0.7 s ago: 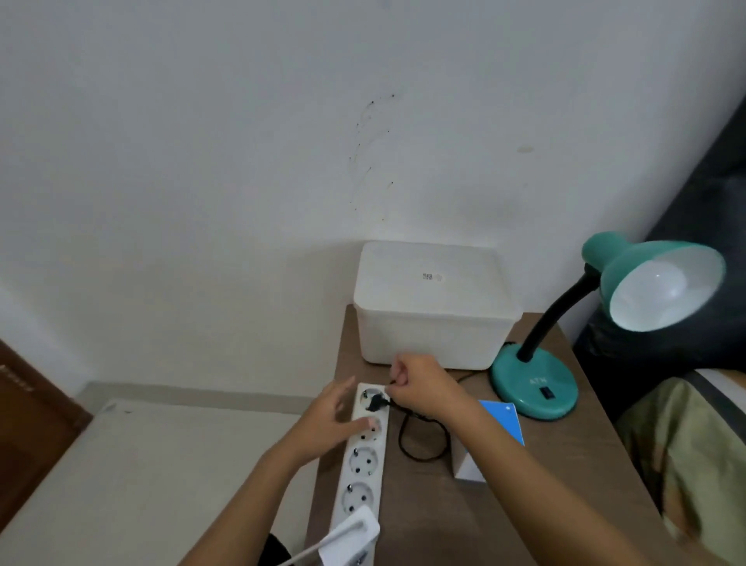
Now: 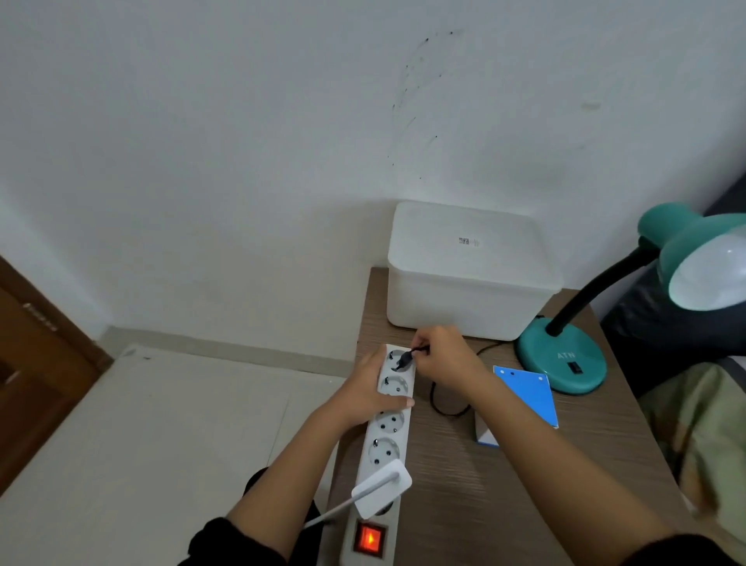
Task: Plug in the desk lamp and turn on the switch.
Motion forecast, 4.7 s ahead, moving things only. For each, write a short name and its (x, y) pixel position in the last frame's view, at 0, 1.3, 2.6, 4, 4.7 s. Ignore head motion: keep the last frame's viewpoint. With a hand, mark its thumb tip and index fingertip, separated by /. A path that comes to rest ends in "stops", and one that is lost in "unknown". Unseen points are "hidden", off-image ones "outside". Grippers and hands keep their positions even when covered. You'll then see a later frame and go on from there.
left hand: (418, 401)/(395, 352) (413, 400)/(403, 357) (599, 347)/(575, 316) (582, 380)/(535, 343) (589, 382)/(533, 347)
right hand: (418, 351)/(413, 352) (400, 355)/(405, 353) (624, 352)/(615, 342) (570, 370)/(589, 348) (568, 362)/(592, 347)

